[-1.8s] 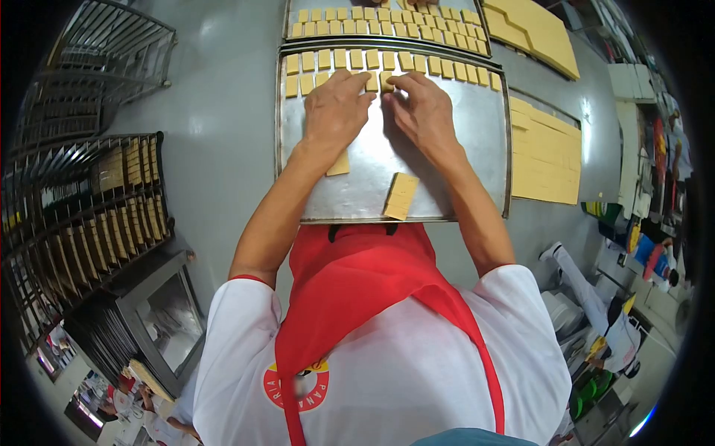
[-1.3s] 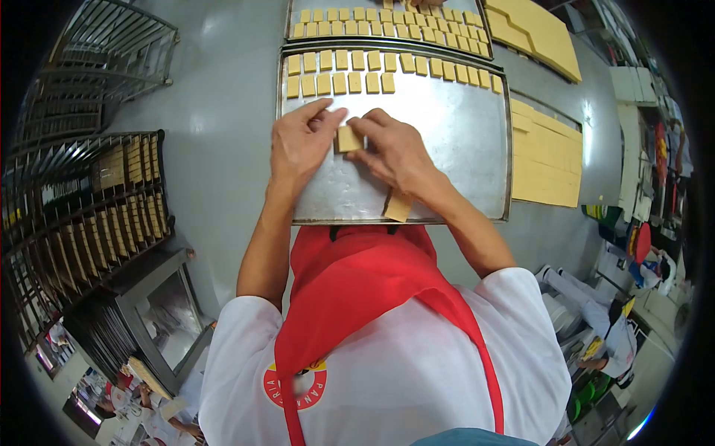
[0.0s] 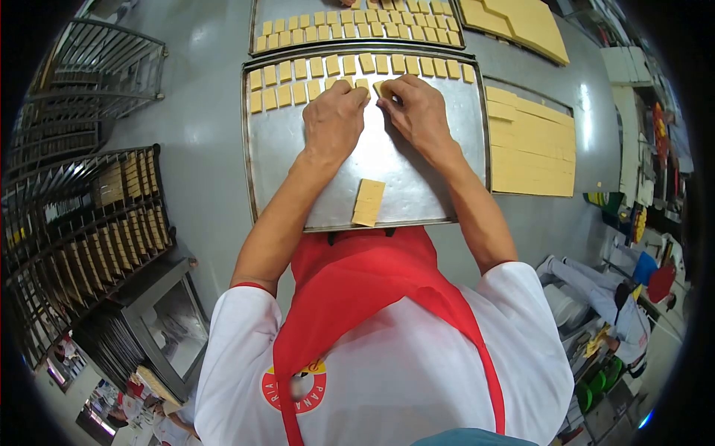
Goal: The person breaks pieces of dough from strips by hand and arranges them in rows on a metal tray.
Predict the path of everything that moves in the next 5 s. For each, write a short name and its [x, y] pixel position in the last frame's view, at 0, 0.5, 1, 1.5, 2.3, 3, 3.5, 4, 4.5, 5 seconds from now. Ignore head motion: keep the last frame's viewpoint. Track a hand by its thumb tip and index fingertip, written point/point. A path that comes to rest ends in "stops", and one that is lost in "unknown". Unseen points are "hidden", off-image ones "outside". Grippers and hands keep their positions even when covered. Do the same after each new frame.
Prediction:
scored dough strip: [369, 202] [369, 202] [369, 202] [369, 202] [369, 202] [369, 202] [365, 203] [393, 162] [399, 163] [405, 165]
small dough piece: hidden hidden hidden [405, 82] [401, 97] [394, 85] stops
small dough piece: hidden hidden hidden [412, 80] [418, 94] [409, 87] stops
left hand: [367, 102]/[363, 95] [366, 102]/[368, 83] [405, 104]/[399, 79] [411, 89]/[405, 86] [394, 110]/[401, 101] [393, 101]/[393, 98] [340, 134]/[334, 126] [396, 177]/[389, 148] [428, 135]/[417, 128] [449, 123]/[445, 122]
right hand: [380, 102]/[385, 90] [380, 95]/[386, 89] [407, 96]/[401, 100] [419, 86]/[414, 82] [422, 103]/[425, 99] [412, 98]/[413, 93] [391, 196]/[363, 179] [409, 172]/[408, 147] [437, 137]/[438, 117] [451, 129]/[454, 110]

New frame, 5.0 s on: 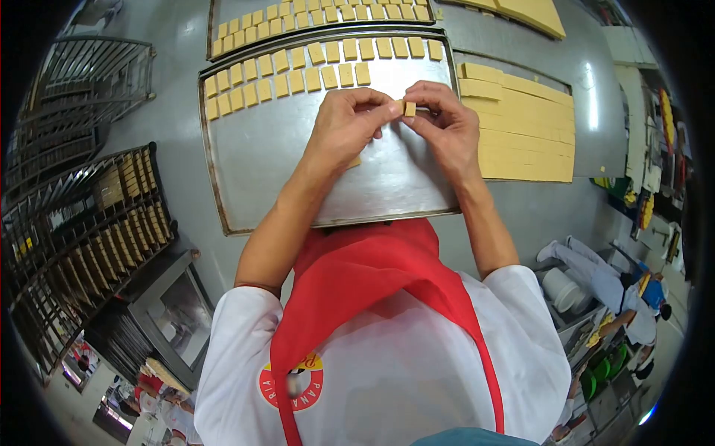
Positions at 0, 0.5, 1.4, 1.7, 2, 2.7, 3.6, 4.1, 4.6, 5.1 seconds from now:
scored dough strip: [354, 162] [348, 161] [339, 161] [332, 166] hidden hidden [325, 161] [322, 157] [319, 154] [328, 145]
small dough piece: [399, 107] [380, 75] stops
small dough piece: [410, 109] [401, 80] [396, 73] stops
small dough piece: hidden hidden hidden hidden hidden [431, 99] [412, 71] stops
small dough piece: hidden hidden hidden [382, 135] [414, 111] [439, 100] [427, 74] stops
left hand: [401, 111]/[399, 110] [381, 91]/[379, 85] [347, 173]/[330, 144] [349, 168]/[333, 144] [394, 124]/[386, 118] [427, 98]/[422, 96] [414, 84]/[409, 83] [363, 105]/[356, 93] [313, 156]/[305, 130] [333, 146]/[334, 147]
right hand: [406, 117]/[408, 96] [404, 91]/[406, 78] [354, 170]/[347, 142] [379, 152]/[375, 122] [411, 124]/[412, 98] [433, 110]/[434, 89] [437, 86]/[434, 79] [405, 125]/[403, 97] [318, 173]/[309, 144] [338, 157]/[335, 133]

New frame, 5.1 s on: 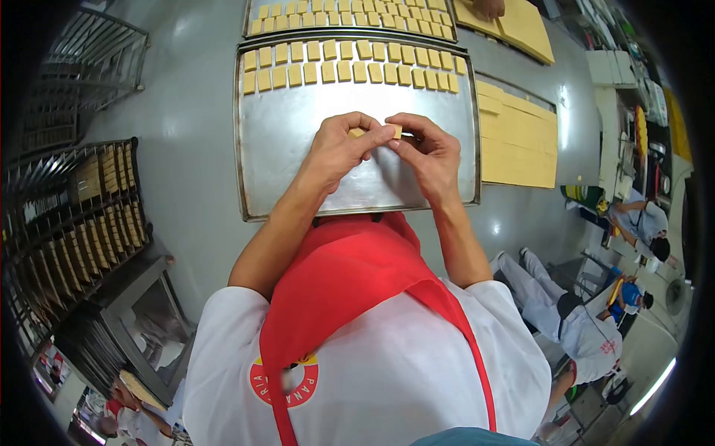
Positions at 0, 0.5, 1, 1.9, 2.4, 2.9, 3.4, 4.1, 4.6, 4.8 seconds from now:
scored dough strip: [374, 133] [399, 130] [397, 132] [250, 123] [241, 131] [271, 125] hidden hidden hidden hidden
small dough piece: hidden [432, 126] [469, 93] [464, 87] stops
left hand: [390, 131]/[383, 133] [403, 129]/[401, 133] [407, 130]/[404, 132] [247, 135]/[246, 128] [242, 126]/[241, 106] [258, 135]/[240, 110] [252, 116]/[248, 109] [263, 118]/[261, 107] [325, 129]/[320, 111] [352, 135]/[347, 117]
right hand: [391, 142]/[391, 120] [425, 139]/[428, 114] [466, 104]/[471, 85] [375, 110]/[377, 84] [291, 128]/[289, 119] [271, 122]/[272, 123] [281, 109]/[283, 99] [282, 112]/[278, 101] [494, 99]/[506, 93] [475, 100]/[504, 96]

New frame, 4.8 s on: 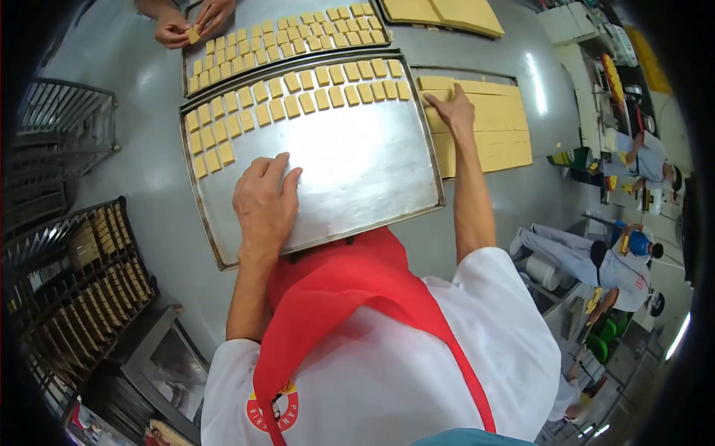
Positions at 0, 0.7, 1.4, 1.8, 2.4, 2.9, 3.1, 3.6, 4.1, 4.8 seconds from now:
long dough strip: [438, 98] [431, 105] [330, 166] [309, 200] [262, 175] [261, 170] [256, 165] [231, 182] hidden hidden
dough chunk: hidden hidden hidden [348, 160] [306, 205] stops
small dough piece: hidden hidden hidden hidden hidden hidden hidden [264, 167] [262, 148] [249, 144]
left hand: [293, 173]/[284, 157] [314, 173]/[306, 159] [317, 182]/[302, 152] [311, 213]/[299, 186] [262, 177]/[257, 161] [263, 181]/[248, 155] [242, 167]/[242, 146] [252, 170]/[253, 170] [245, 170]/[241, 165] [240, 162]/[236, 159]
right hand: [425, 97]/[455, 83] [415, 104]/[453, 84] [358, 174]/[347, 135] [340, 175]/[330, 129] [271, 180]/[265, 150] [267, 182]/[258, 161] [268, 164]/[265, 145] [263, 177]/[253, 158] [274, 159]/[263, 147] [260, 153]/[252, 148]

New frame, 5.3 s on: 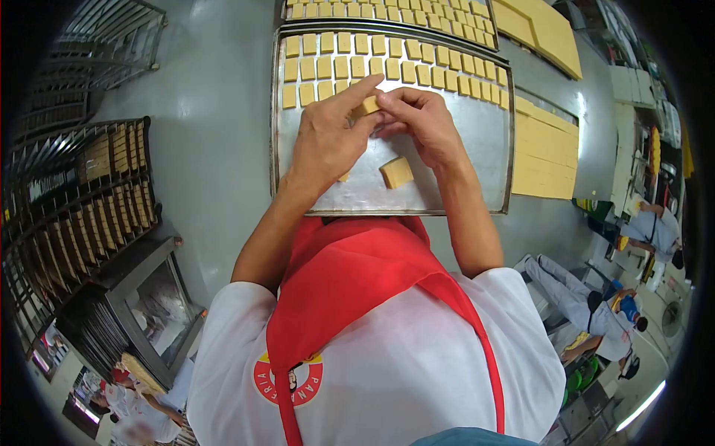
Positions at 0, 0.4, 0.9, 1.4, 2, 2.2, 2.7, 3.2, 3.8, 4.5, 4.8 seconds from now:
long dough strip: [370, 105] [384, 101] hidden hidden hidden hidden hidden hidden hidden hidden hidden
dough chunk: [343, 176] [343, 176] [343, 176] [343, 176] [369, 122] [391, 116] [418, 117] [420, 115] [397, 121] [408, 119] [412, 118]
small dough piece: hidden hidden hidden hidden hidden hidden hidden hidden [436, 124] [428, 105] [423, 99]
left hand: [377, 118]/[376, 79] [390, 119]/[369, 101] [373, 112]/[372, 103] [362, 105]/[360, 92] [372, 128]/[371, 110] [396, 127]/[391, 106] [422, 121]/[414, 104] [427, 127]/[422, 99] [436, 121]/[427, 119] [411, 115]/[408, 108] [409, 111]/[407, 103]
right hand: [379, 98]/[376, 103] [397, 98]/[391, 101] [398, 109]/[397, 102] [388, 124]/[392, 106] [375, 138]/[371, 120] [399, 132]/[400, 115] [423, 130]/[419, 109] [435, 125]/[425, 107] [435, 132]/[432, 111] [435, 119]/[433, 104] [430, 111]/[429, 100]

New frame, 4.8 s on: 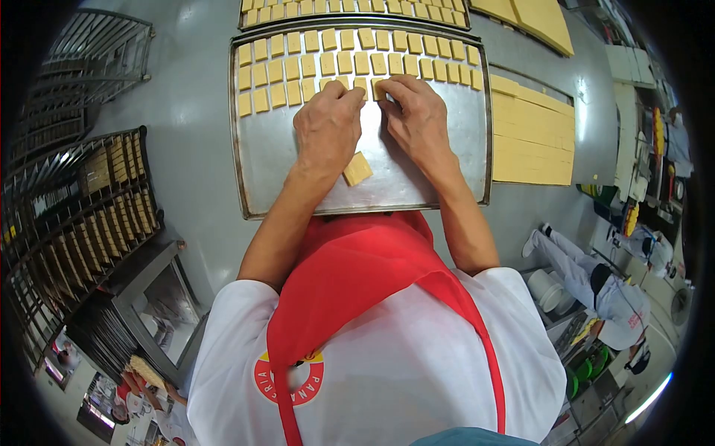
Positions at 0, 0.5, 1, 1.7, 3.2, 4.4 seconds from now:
dough chunk: [357, 169] [357, 169] [357, 169] hidden [429, 141] hidden
dough chunk: [362, 111] [370, 108] [403, 107] hidden hidden hidden
small dough piece: hidden hidden hidden hidden [475, 139] [446, 96]
left hand: [362, 104]/[360, 95] [380, 116]/[383, 84] [399, 122]/[388, 100] [395, 103]/[393, 93] [466, 137]/[457, 139] [426, 111]/[427, 102]
right hand: [386, 101]/[383, 89] [395, 105]/[393, 102] [413, 108]/[410, 103] [414, 103]/[415, 92] [473, 151]/[473, 126] [449, 109]/[450, 94]

